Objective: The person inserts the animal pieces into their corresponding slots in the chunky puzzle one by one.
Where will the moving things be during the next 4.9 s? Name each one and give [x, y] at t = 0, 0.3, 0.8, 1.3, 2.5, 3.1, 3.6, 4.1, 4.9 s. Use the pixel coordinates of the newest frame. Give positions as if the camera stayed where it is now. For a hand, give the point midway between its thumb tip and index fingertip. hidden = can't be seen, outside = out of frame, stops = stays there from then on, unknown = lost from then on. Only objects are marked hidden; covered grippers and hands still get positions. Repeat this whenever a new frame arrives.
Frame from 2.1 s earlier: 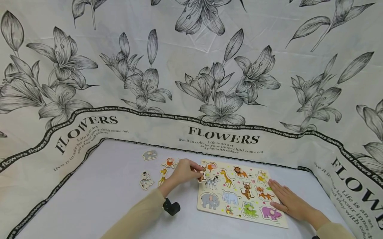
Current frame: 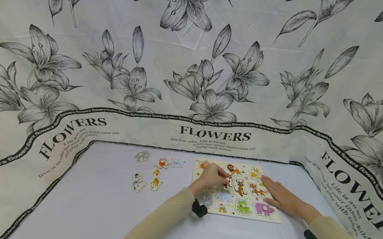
brown kangaroo puzzle piece: [229, 181] [231, 183] [236, 185] [238, 187] [241, 190] stops
left hand: [234, 179] [237, 180] [242, 182] [245, 184] [248, 187] stops

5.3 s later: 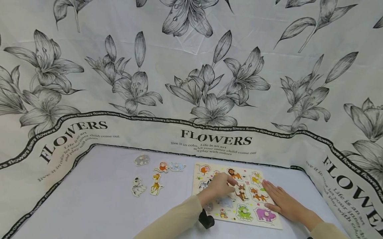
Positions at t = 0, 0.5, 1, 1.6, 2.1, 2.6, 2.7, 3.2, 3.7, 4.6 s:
left hand: [241, 186] [230, 180] [217, 175] [203, 172] [193, 170] [182, 170] [179, 170] [168, 170] [166, 175] [165, 180]

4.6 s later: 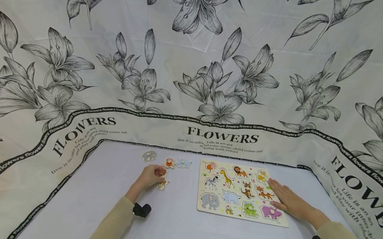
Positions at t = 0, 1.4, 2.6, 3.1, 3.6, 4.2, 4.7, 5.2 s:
yellow giraffe puzzle piece: [162, 182] [162, 181] [178, 182] [188, 181] [197, 179] [205, 177] [210, 176] [216, 174]
left hand: [172, 176] [172, 176] [186, 176] [195, 175] [204, 174] [211, 171] [216, 171] [222, 170]

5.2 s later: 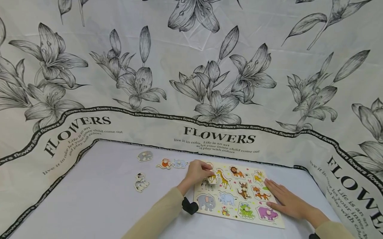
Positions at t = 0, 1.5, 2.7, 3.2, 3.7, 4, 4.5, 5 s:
yellow giraffe puzzle piece: [212, 177] [225, 181] stops
left hand: [219, 171] [231, 175] [232, 176] [232, 176] [231, 176] [231, 176] [230, 177] [226, 175]

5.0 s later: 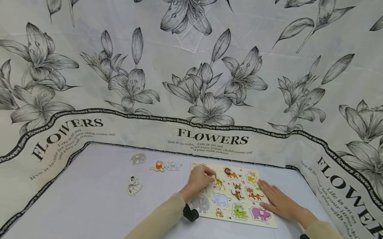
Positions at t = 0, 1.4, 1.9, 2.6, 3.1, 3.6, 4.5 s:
light blue rhino puzzle piece: [174, 166] [174, 166] [174, 166] [177, 169] [179, 169] [179, 169] [182, 172]
left hand: [220, 176] [189, 166] [181, 164] [182, 165] [183, 167] [184, 167] [187, 170]

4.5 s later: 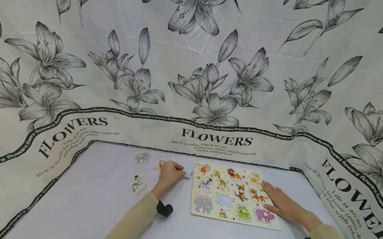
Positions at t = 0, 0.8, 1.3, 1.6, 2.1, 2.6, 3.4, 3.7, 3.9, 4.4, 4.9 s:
light blue rhino puzzle piece: [186, 173] [196, 178] [203, 183] [209, 188] [216, 191] [221, 196] [226, 200] stops
left hand: [190, 170] [200, 176] [208, 182] [213, 187] [221, 189] [225, 193] [229, 196] [231, 197] stops

